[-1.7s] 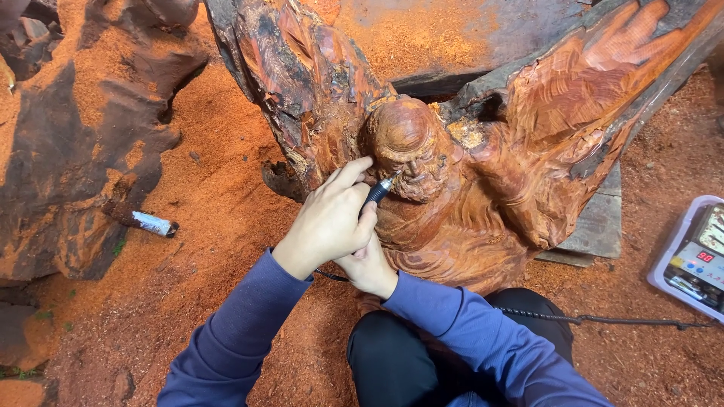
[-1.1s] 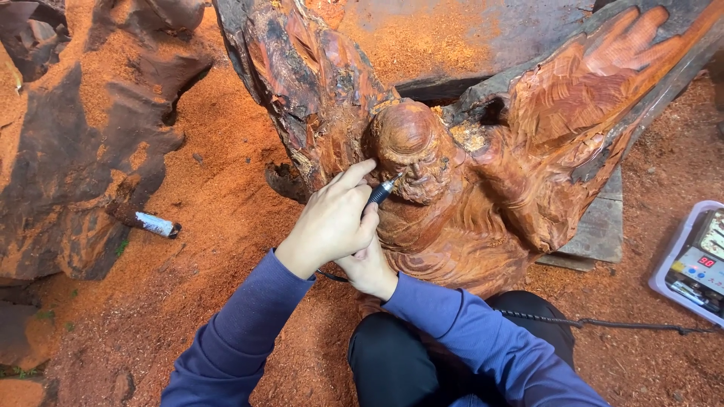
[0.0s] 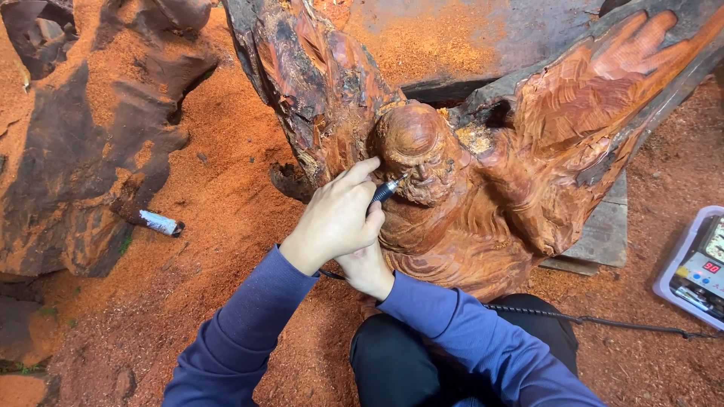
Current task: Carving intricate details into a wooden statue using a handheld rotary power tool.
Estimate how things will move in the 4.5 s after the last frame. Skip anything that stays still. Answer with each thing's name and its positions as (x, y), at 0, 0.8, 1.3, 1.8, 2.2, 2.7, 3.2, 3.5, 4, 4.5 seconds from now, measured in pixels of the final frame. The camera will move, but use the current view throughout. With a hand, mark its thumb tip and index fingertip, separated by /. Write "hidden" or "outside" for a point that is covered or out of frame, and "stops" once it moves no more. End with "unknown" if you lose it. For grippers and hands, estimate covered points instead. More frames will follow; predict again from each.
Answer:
black handheld rotary carving tool: (380, 196) (379, 255) (514, 226) (510, 215) (460, 172) (458, 174) (458, 179) (452, 227) (460, 207) (453, 211)
left hand: (373, 210)/(368, 200) (378, 249)/(393, 234) (473, 204)/(490, 196) (447, 219)/(464, 218) (414, 189)/(430, 174) (411, 187)/(429, 176) (409, 189)/(427, 174) (409, 207)/(426, 192) (426, 193)/(436, 210) (415, 192)/(424, 205)
right hand: (325, 254)/(327, 223) (369, 302)/(358, 271) (518, 269)/(545, 205) (483, 228)/(473, 191) (422, 191)/(409, 172) (416, 188)/(408, 174) (421, 192)/(410, 174) (427, 236)/(417, 203) (415, 210)/(412, 184) (412, 212)/(409, 186)

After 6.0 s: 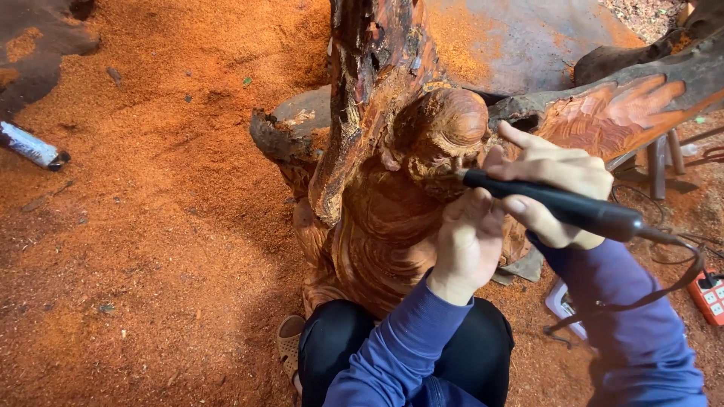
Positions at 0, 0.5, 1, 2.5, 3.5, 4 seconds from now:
black handheld rotary carving tool: (549, 201) (525, 189) (526, 191) (479, 243) (467, 243) (468, 243)
left hand: (483, 202)/(491, 187) (457, 182)/(485, 166) (459, 183)/(487, 166) (457, 204)/(474, 210) (445, 207)/(466, 201) (446, 208)/(467, 202)
right hand: (505, 200)/(493, 176) (474, 192)/(469, 165) (476, 191)/(470, 165) (462, 260)/(463, 232) (455, 265)/(462, 238) (456, 265)/(461, 238)

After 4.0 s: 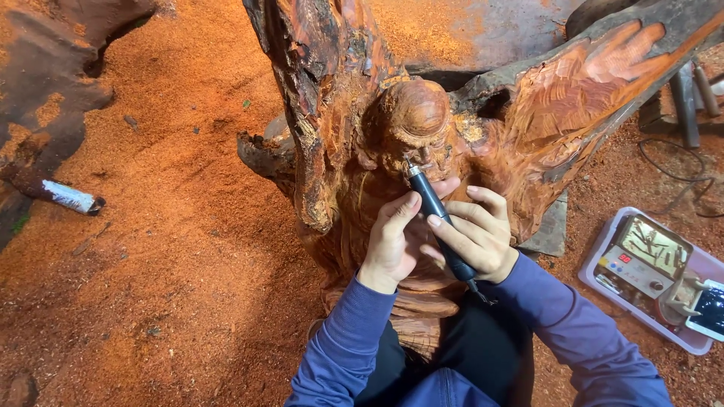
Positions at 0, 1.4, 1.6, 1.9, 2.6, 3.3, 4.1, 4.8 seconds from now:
black handheld rotary carving tool: (440, 224) (435, 226) (435, 226) (436, 227) (438, 228) (440, 228) (443, 227) (419, 234)
left hand: (416, 193)/(439, 183) (411, 192)/(437, 181) (411, 192)/(438, 182) (411, 193)/(438, 182) (414, 196)/(440, 187) (415, 198)/(439, 191) (419, 196)/(441, 188) (397, 197)/(428, 199)
right hand: (428, 247)/(428, 221) (419, 244)/(423, 221) (421, 245)/(424, 221) (421, 246)/(424, 222) (424, 248)/(425, 224) (427, 250)/(429, 225) (425, 251)/(430, 224) (398, 257)/(403, 232)

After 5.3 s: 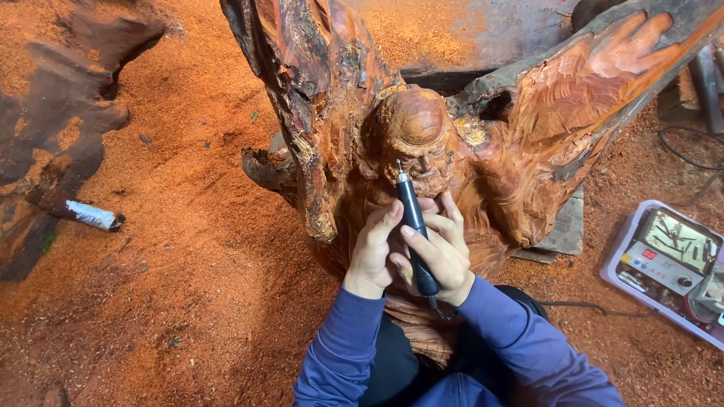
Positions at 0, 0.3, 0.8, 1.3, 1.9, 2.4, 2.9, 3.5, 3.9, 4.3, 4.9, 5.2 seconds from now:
black handheld rotary carving tool: (416, 234) (417, 241) (416, 255) (405, 239) (405, 236) (404, 240) (407, 241) (410, 245) stops
left hand: (399, 199)/(422, 204) (394, 203)/(422, 199) (403, 205)/(429, 200) (392, 192)/(405, 206) (394, 185)/(406, 201) (395, 186)/(412, 198) (396, 188)/(416, 198) (402, 189)/(419, 203) (397, 193)/(417, 205) stops
right hand: (394, 255)/(402, 229) (394, 265)/(399, 238) (384, 254)/(406, 207) (376, 216)/(397, 194) (381, 209)/(402, 191) (378, 206)/(400, 190) (380, 208)/(399, 192) (382, 210)/(402, 195) stops

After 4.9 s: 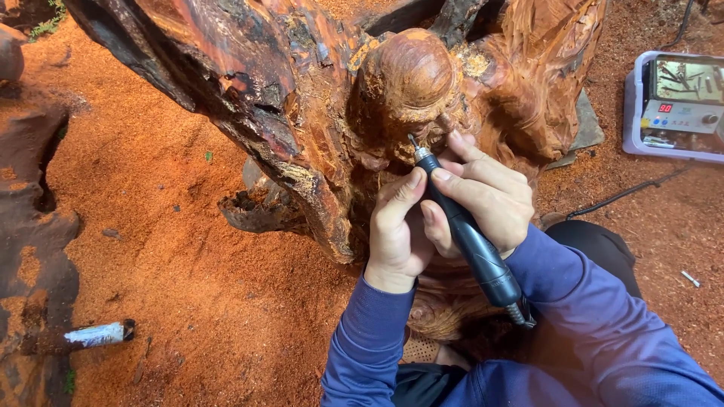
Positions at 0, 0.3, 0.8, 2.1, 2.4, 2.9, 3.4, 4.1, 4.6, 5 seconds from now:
black handheld rotary carving tool: (467, 227) (466, 227) (531, 226) (550, 101) stops
left hand: (418, 173)/(443, 181) (416, 175)/(440, 181) (468, 180)/(488, 154) (489, 108)/(486, 93) (488, 108)/(490, 94) (490, 107)/(496, 95) (490, 106)/(497, 93) (488, 110)/(494, 97) (485, 108)/(489, 94) (484, 110)/(487, 94)
right hand: (424, 209)/(436, 176) (425, 208)/(437, 177) (487, 228)/(474, 179) (507, 112)/(479, 89) (505, 112)/(478, 88) (505, 112)/(479, 89) (505, 110)/(480, 88) (511, 106)/(483, 85) stops

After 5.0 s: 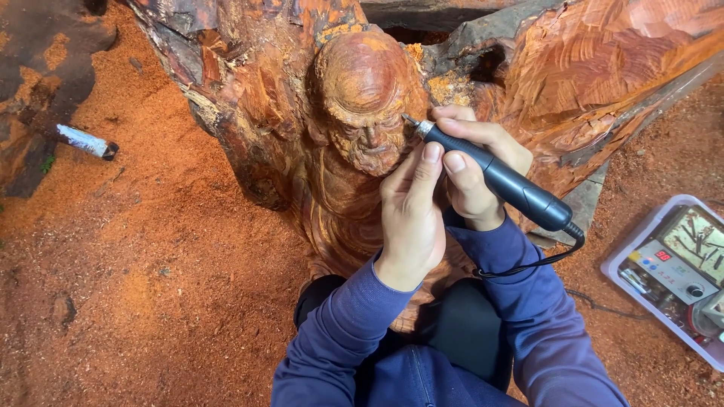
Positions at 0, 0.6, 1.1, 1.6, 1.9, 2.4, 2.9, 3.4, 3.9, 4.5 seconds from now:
black handheld rotary carving tool: (496, 175) (495, 176) (449, 219) (449, 208) (443, 203) (446, 202) (446, 203) (441, 205) (441, 208) (438, 210)
left hand: (431, 149)/(446, 136) (436, 150)/(450, 137) (418, 170)/(437, 152) (427, 190)/(443, 161) (419, 185)/(438, 157) (422, 183)/(440, 156) (422, 184)/(440, 154) (420, 185)/(436, 157) (419, 191)/(434, 158) (416, 189)/(431, 161)
right hand: (448, 157)/(445, 124) (450, 159)/(446, 122) (429, 263)/(461, 190) (430, 245)/(453, 192) (424, 244)/(440, 186) (426, 243)/(439, 183) (427, 241)/(440, 185) (420, 244)/(436, 189) stops

